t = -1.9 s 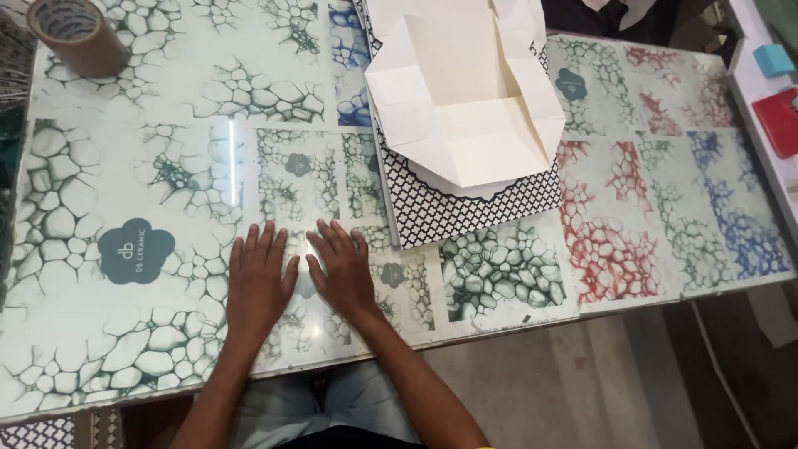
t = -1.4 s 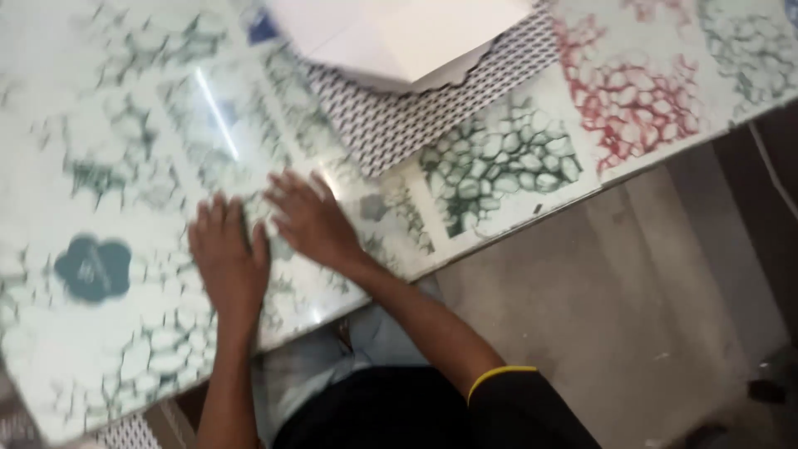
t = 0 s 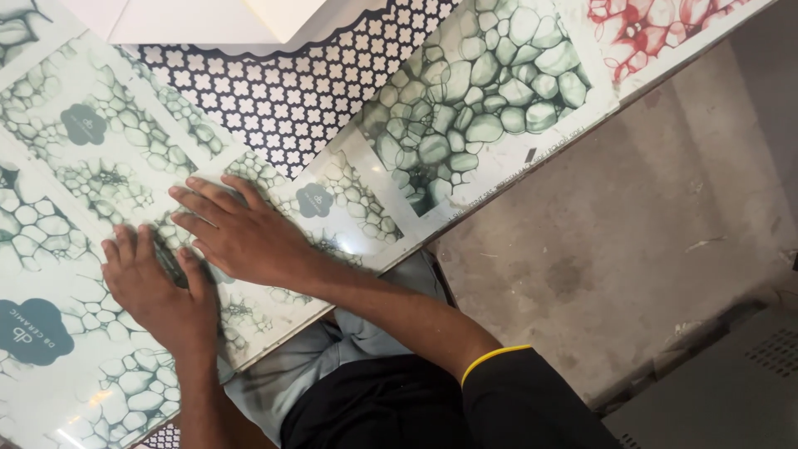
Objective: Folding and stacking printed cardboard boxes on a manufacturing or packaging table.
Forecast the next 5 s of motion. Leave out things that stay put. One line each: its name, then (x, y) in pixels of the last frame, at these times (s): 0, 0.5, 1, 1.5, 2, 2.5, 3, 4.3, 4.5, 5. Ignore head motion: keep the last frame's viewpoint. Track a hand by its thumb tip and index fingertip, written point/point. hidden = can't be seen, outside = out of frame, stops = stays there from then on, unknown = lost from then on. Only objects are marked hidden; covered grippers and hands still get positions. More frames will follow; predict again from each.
left hand: (182, 251)/(146, 227) (186, 251)/(149, 228) (190, 251)/(152, 229) (195, 250)/(157, 231) (194, 258)/(159, 241) (196, 257)/(161, 241) (197, 251)/(161, 238) (201, 247)/(155, 221) (198, 244)/(126, 225) (204, 246)/(143, 228)
right hand: (196, 247)/(179, 212) (198, 247)/(179, 210) (202, 246)/(183, 213) (207, 245)/(188, 212) (212, 258)/(187, 222) (212, 249)/(192, 217) (210, 248)/(191, 214) (214, 233)/(194, 175) (207, 238)/(192, 170) (211, 237)/(199, 177)

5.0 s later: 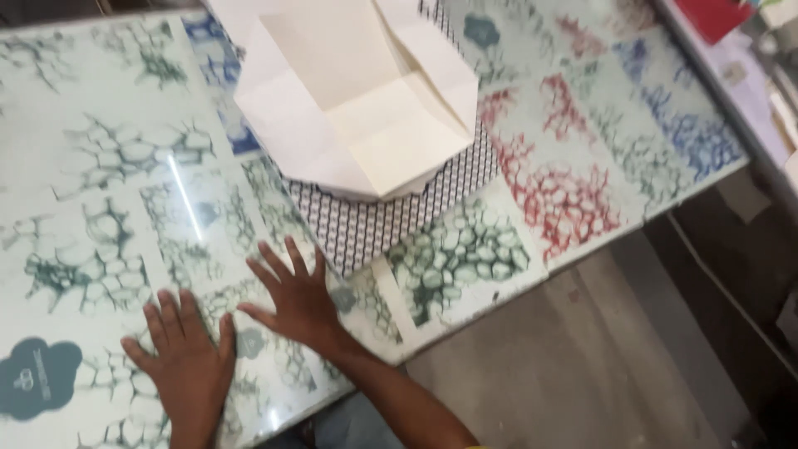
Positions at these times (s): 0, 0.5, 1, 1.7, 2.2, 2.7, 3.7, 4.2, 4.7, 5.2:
left hand: (227, 320)/(183, 297) (229, 319)/(185, 295) (231, 337)/(184, 317) (230, 357)/(177, 352) (227, 372)/(181, 352) (227, 374)/(184, 350) (226, 338)/(185, 320) (213, 324)/(175, 320) (216, 321)/(180, 319) (221, 322)/(184, 314)
right hand: (240, 309)/(250, 259) (245, 310)/(254, 262) (240, 320)/(248, 268) (236, 322)/(246, 291) (243, 320)/(250, 291) (246, 319)/(254, 287) (231, 310)/(236, 258) (224, 308)/(229, 264) (370, 250)/(338, 217) (270, 348)/(278, 293)

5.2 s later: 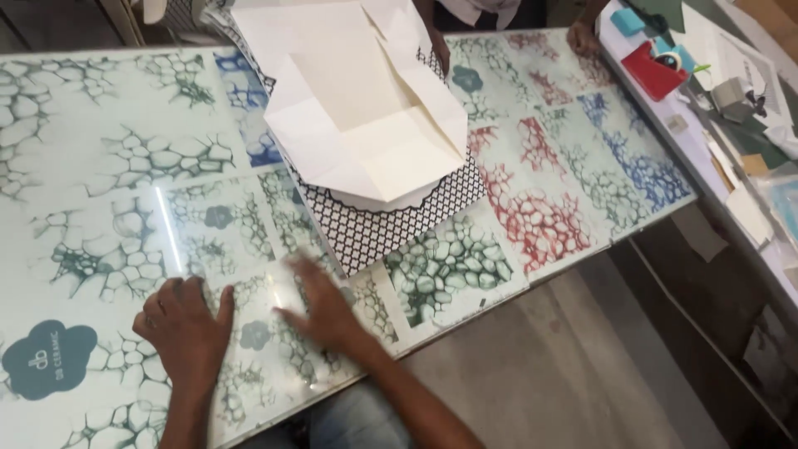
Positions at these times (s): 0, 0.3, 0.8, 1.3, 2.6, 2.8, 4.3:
left hand: (228, 293)/(195, 283) (215, 291)/(183, 298) (226, 292)/(191, 287) (227, 292)/(195, 283) stops
right hand: (276, 312)/(286, 262) (252, 330)/(254, 289) (257, 333)/(261, 293) (258, 333)/(263, 294) (261, 332)/(265, 293) (264, 332)/(267, 297) (318, 310)/(300, 299)

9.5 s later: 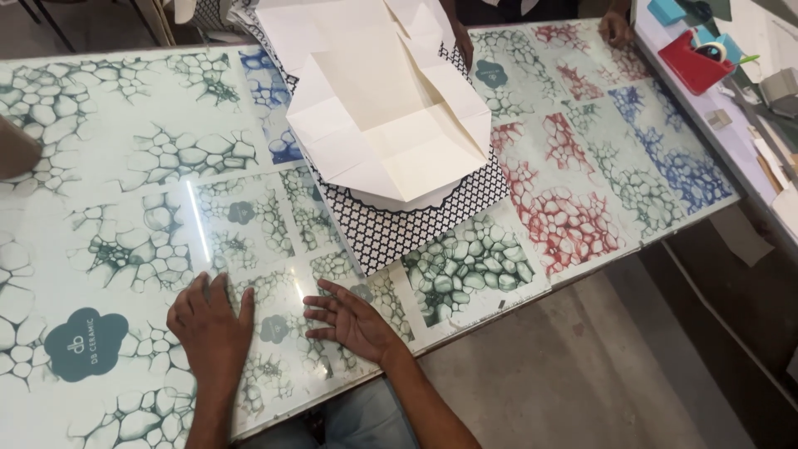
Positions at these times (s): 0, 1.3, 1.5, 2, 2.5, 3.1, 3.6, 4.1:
right hand: (342, 290)/(318, 282) (385, 306)/(414, 232) (313, 325)/(334, 271) (312, 337)/(308, 330) (311, 339)/(308, 333) (511, 249)/(427, 230) (414, 252)/(369, 268) (280, 313)/(283, 286)

